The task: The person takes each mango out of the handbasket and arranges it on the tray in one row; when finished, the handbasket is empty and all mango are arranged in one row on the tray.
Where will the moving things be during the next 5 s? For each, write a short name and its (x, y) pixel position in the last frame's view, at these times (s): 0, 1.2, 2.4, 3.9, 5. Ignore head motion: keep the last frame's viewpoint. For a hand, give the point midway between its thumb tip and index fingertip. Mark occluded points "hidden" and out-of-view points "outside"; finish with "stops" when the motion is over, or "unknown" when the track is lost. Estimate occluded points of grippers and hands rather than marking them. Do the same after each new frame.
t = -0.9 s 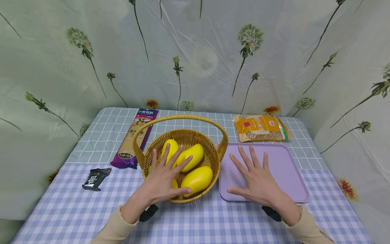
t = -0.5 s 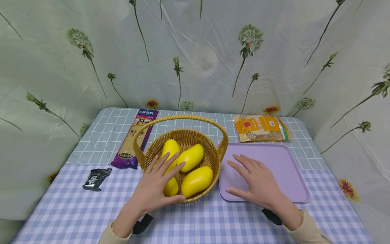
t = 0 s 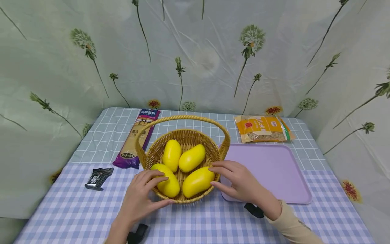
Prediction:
yellow mango: (198, 182) (197, 182) (196, 182) (195, 176) (232, 173)
left hand: (168, 192) (160, 197) stops
right hand: (208, 179) (192, 175) (189, 181) (191, 176) (231, 172)

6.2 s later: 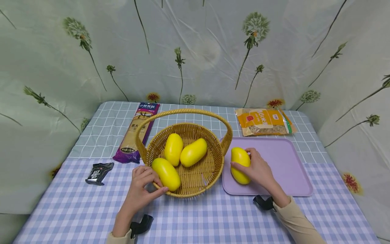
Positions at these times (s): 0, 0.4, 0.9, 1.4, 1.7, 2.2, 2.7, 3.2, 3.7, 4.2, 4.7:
right hand: (238, 158) (237, 156) (238, 156) (240, 155) (244, 156) (239, 156) (213, 159) (186, 159) (170, 166) (163, 166) (160, 166)

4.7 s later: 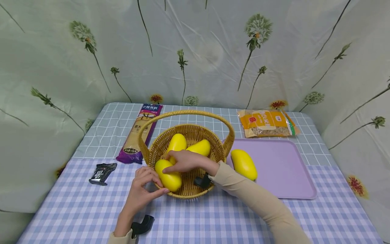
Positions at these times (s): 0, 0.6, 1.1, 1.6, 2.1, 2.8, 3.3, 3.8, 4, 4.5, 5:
yellow mango: (168, 176) (169, 176) (169, 175) (173, 170) (175, 168) (188, 165) (207, 169) (235, 172) (245, 171) (262, 161) (268, 158)
right hand: (162, 166) (161, 168) (162, 167) (167, 162) (170, 159) (184, 156) (204, 158) (233, 160) (244, 159) (262, 148) (267, 146)

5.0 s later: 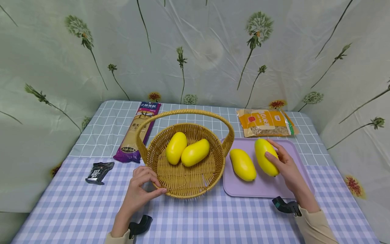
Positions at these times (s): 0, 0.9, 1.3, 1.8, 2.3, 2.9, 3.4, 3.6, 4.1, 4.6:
yellow mango: (268, 158) (264, 162) (262, 162) (261, 163) stops
right hand: (267, 146) (260, 151) (258, 152) (258, 152) (259, 152) (252, 155) (219, 159) (208, 158) (188, 150) (186, 149)

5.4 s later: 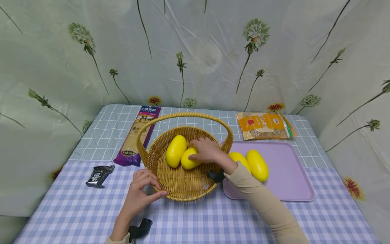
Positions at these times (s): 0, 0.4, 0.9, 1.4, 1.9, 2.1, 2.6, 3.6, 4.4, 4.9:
yellow mango: (194, 157) (196, 158) (194, 160) (195, 163) (194, 165) (193, 164) (195, 162) (203, 167) (232, 168) (251, 161)
right hand: (187, 151) (188, 154) (188, 156) (185, 162) (183, 162) (182, 160) (185, 157) (201, 162) (232, 161) (254, 155)

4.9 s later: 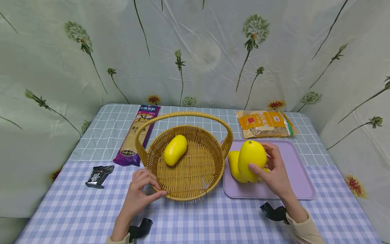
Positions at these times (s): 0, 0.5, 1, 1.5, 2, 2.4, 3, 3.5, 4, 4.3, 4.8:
yellow mango: (252, 161) (271, 156) (281, 155) (283, 157) (280, 161) (278, 162) (277, 164) (277, 165) (277, 165) (278, 165) (280, 165)
right hand: (254, 154) (274, 149) (285, 148) (287, 150) (285, 154) (282, 155) (280, 157) (280, 158) (281, 158) (283, 159) (284, 160)

